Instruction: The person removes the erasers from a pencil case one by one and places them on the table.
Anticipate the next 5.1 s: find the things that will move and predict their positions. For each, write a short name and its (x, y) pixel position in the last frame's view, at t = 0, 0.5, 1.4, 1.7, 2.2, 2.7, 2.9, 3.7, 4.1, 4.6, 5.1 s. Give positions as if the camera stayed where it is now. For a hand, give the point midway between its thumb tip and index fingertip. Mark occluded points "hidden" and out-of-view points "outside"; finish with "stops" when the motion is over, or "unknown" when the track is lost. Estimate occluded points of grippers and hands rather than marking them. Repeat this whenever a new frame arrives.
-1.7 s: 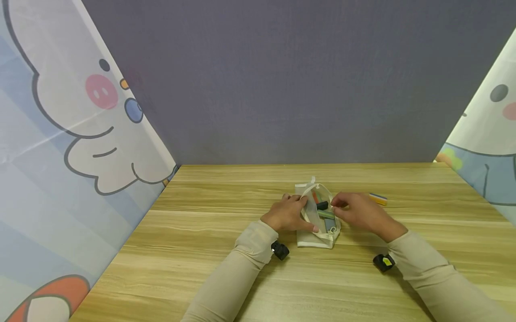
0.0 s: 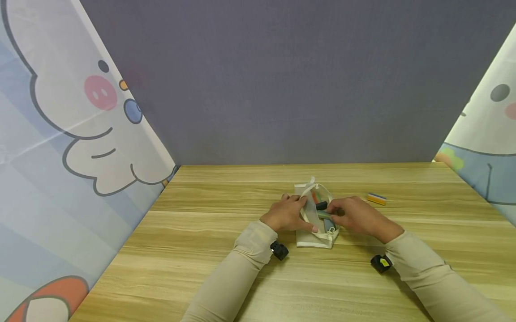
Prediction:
green and blue eraser: (324, 215) (324, 215) (325, 213) (326, 212) (327, 209) (328, 206) (328, 204) (333, 200) (338, 197) (342, 195) (347, 193)
right hand: (331, 221) (331, 221) (332, 217) (333, 215) (334, 212) (336, 208) (338, 207) (343, 203) (347, 199) (352, 197) (356, 195)

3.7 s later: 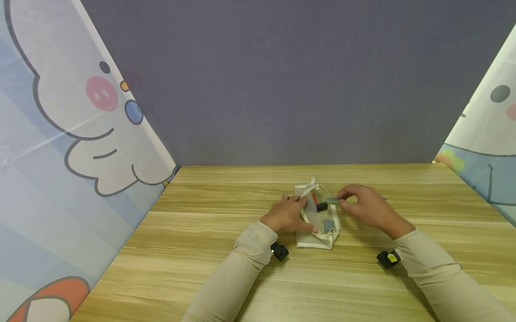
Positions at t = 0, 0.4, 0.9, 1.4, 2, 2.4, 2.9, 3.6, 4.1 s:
green and blue eraser: (333, 200) (338, 198) (343, 196) (348, 194) (355, 193) (360, 193) (365, 195) (370, 198) (373, 204)
right hand: (343, 203) (347, 200) (352, 198) (357, 196) (363, 195) (369, 194) (375, 195) (380, 197) (378, 201)

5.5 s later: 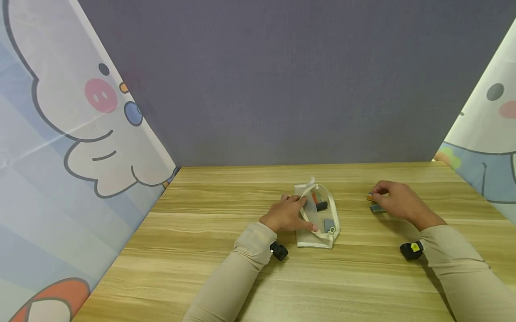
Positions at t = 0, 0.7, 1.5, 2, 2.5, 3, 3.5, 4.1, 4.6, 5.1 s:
right hand: (375, 197) (367, 197) (356, 200) (349, 205) (340, 213) (335, 219) (332, 225) (332, 228) stops

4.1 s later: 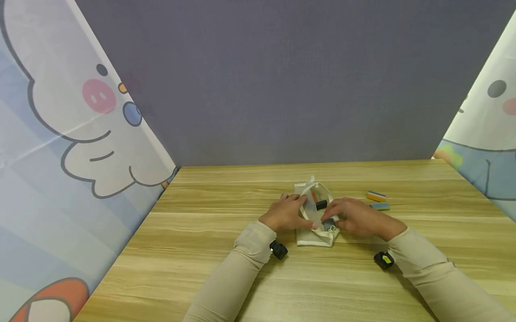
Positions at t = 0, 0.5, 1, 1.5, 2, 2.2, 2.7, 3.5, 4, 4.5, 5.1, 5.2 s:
gray-blue eraser: (329, 224) (329, 224) (327, 228) (327, 227) (327, 225) (325, 225) (323, 224) (325, 221) (331, 213) (339, 208) (346, 206) (346, 206)
right hand: (331, 227) (332, 228) (331, 230) (330, 230) (330, 228) (329, 229) (331, 227) (334, 224) (342, 217) (353, 211) (359, 209) (360, 209)

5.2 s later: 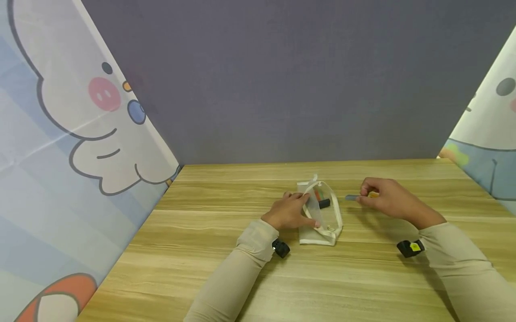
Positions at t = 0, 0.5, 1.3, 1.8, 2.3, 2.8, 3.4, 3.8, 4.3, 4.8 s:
gray-blue eraser: (352, 198) (356, 198) (360, 202) (361, 203) (362, 206) (362, 206) (362, 206) hidden hidden hidden
right hand: (365, 201) (368, 201) (371, 205) (368, 207) (367, 205) (358, 203) (345, 204) (340, 207) (337, 210) (335, 210)

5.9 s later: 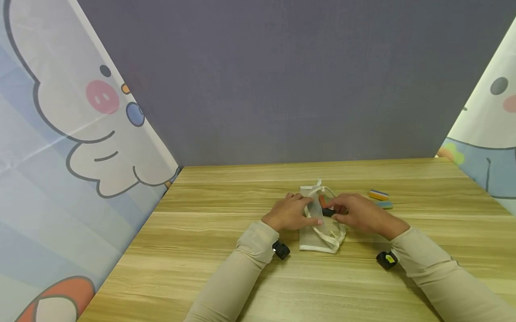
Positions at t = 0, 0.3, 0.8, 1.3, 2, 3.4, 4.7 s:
black eraser: (328, 212) (328, 213) (325, 220) (326, 220) (326, 221) (334, 211) (353, 202)
right hand: (331, 215) (331, 216) (332, 224) (332, 223) (332, 221) (342, 210) (363, 199)

